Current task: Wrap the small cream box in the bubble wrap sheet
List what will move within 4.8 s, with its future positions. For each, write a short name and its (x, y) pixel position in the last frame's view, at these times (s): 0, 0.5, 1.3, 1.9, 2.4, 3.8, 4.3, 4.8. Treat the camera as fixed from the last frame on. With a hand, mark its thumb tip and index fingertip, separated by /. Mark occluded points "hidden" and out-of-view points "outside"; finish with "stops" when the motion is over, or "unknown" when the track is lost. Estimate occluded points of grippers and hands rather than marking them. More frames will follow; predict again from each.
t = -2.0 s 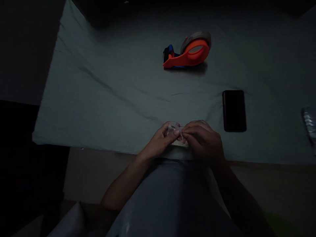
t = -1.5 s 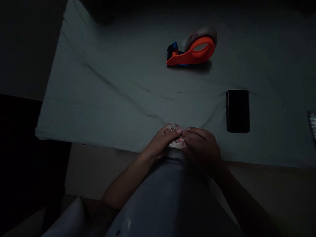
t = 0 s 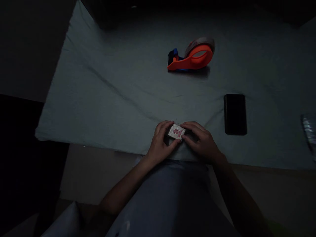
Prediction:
small cream box with red logo: (176, 132) (179, 131) (184, 108) (184, 116) (180, 108) (181, 108) (181, 108) (198, 99)
clear bubble wrap sheet: (176, 132) (177, 129) (182, 106) (187, 109) (181, 98) (179, 93) (179, 102) (178, 103)
left hand: (180, 139)/(175, 123) (175, 133)/(175, 118) (182, 111)/(179, 99) (179, 124)/(187, 108) (179, 111)/(181, 96) (167, 93)/(172, 107) (184, 138)/(183, 140) (184, 139)/(194, 133)
right hand: (183, 135)/(179, 126) (185, 130)/(180, 130) (190, 101)/(188, 103) (203, 92)/(200, 95) (193, 102)/(198, 92) (205, 107)/(202, 116) (194, 108)/(196, 111) (202, 106)/(198, 91)

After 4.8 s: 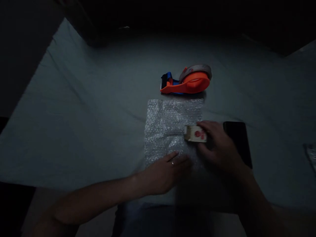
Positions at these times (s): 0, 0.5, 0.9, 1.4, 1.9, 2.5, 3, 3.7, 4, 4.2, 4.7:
small cream box with red logo: (196, 134) (218, 130) (187, 137) (176, 143) (175, 142) (177, 143) (176, 148) (173, 147) (173, 147) (173, 147) (175, 147)
clear bubble wrap sheet: (173, 134) (173, 134) (173, 134) (173, 134) (173, 131) (174, 126) (175, 127) (174, 128) (173, 130) (175, 128) (181, 127)
left hand: (181, 180)/(193, 170) (182, 180)/(191, 172) (183, 180)/(192, 172) (178, 184)/(192, 170) (172, 167)/(169, 168) (170, 141)/(166, 143) (168, 145)/(166, 147) (155, 132)/(151, 116) (149, 121)/(149, 117) (155, 145)/(150, 144) (171, 142)/(173, 151)
right hand: (201, 140)/(196, 124) (217, 136)/(217, 118) (190, 144)/(187, 131) (179, 148)/(173, 138) (191, 164)/(185, 154) (190, 140)/(192, 142) (185, 152)/(178, 153) (175, 152)/(168, 146) (176, 152)/(168, 146) (176, 152)/(168, 146) (178, 154)/(171, 149)

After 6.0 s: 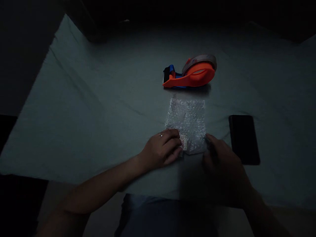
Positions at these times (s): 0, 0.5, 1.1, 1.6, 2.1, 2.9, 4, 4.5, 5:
clear bubble wrap sheet: (187, 126) (186, 126) (186, 125) (178, 127) (178, 129) (178, 125) (178, 136) (177, 134) (176, 134)
left hand: (180, 149)/(182, 145) (181, 149)/(182, 145) (182, 149)/(183, 145) (171, 149)/(182, 142) (173, 143)/(180, 141) (173, 144)/(184, 136) (173, 142)/(176, 140) (177, 155)/(172, 158) (179, 155)/(178, 156)
right hand: (205, 151)/(204, 135) (204, 147)/(202, 147) (198, 149)/(202, 157) (183, 160)/(176, 149) (196, 154)/(190, 145) (172, 156)/(180, 135) (175, 163)/(176, 145) (183, 169)/(184, 149) (187, 157)/(188, 157)

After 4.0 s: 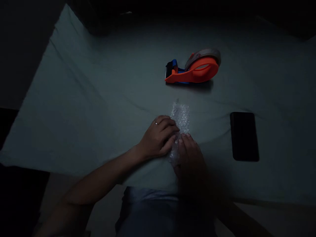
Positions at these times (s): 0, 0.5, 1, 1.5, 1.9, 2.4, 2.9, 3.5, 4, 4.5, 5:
small cream box with red logo: hidden hidden hidden hidden (178, 147) (179, 140) (178, 140) (183, 125) (185, 137) (181, 140) (181, 133)
clear bubble wrap sheet: (180, 131) (179, 130) (178, 130) (178, 128) (179, 129) (176, 125) (176, 127) (181, 123) (185, 135) (180, 137) (179, 130)
left hand: (174, 137)/(178, 135) (178, 150)/(173, 152) (180, 150)/(179, 150) (177, 149)/(183, 144) (179, 145)/(179, 141) (167, 120)/(164, 114) (172, 118)/(168, 117) (184, 134)/(185, 114) (187, 143)/(190, 129) (184, 127)/(184, 126) (182, 128)/(179, 117)
right hand: (176, 158)/(178, 140) (183, 163)/(186, 144) (188, 152)/(189, 152) (181, 165)/(178, 150) (187, 163)/(179, 152) (188, 137)/(177, 131) (180, 139)/(177, 130) (185, 133)/(187, 117) (194, 127)/(194, 129) (187, 138)/(181, 135) (203, 133)/(200, 125)

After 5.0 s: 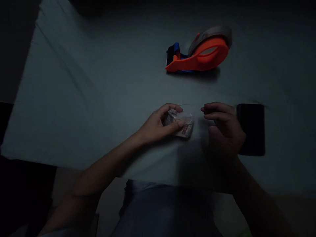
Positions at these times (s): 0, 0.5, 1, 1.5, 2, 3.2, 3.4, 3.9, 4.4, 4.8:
small cream box with red logo: (183, 127) (177, 119) (182, 126) (191, 131) (189, 130) (182, 131) stops
clear bubble wrap sheet: (181, 124) (177, 119) (181, 126) (198, 127) (199, 121) (183, 117) (180, 119) (182, 115) (180, 120) (178, 127)
left hand: (184, 122)/(181, 110) (185, 131)/(176, 107) (191, 139)/(186, 114) (188, 141)/(199, 111) (185, 138)/(191, 125) (175, 131)/(181, 128) (169, 115)/(171, 114) (167, 115)/(169, 109) (182, 146)/(188, 118) (172, 153)/(184, 108)
right hand: (208, 126)/(205, 118) (198, 122)/(199, 114) (189, 129)/(187, 123) (223, 113)/(219, 115) (211, 117)/(225, 94) (207, 129)/(198, 115) (204, 128)/(192, 122) (207, 117)/(202, 119) unknown

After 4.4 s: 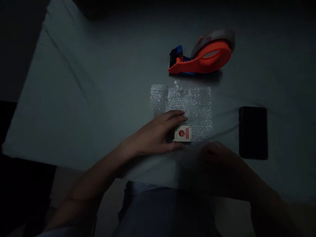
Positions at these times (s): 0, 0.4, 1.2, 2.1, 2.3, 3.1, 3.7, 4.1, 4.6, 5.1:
small cream box with red logo: (183, 134) (182, 134) (230, 133) (187, 131) (187, 134) (187, 135) (190, 136) (189, 137) (186, 136) (188, 139)
clear bubble wrap sheet: (182, 122) (179, 129) (184, 122) (182, 130) (182, 130) (182, 130) (188, 121) stops
left hand: (183, 148)/(190, 120) (173, 155)/(186, 110) (189, 164)/(202, 148) (200, 172)/(209, 160) (199, 177)/(207, 160) (198, 179)/(208, 162) (187, 142)/(186, 139) (184, 131)/(183, 131) (184, 127)/(182, 127) (163, 129)/(156, 126)

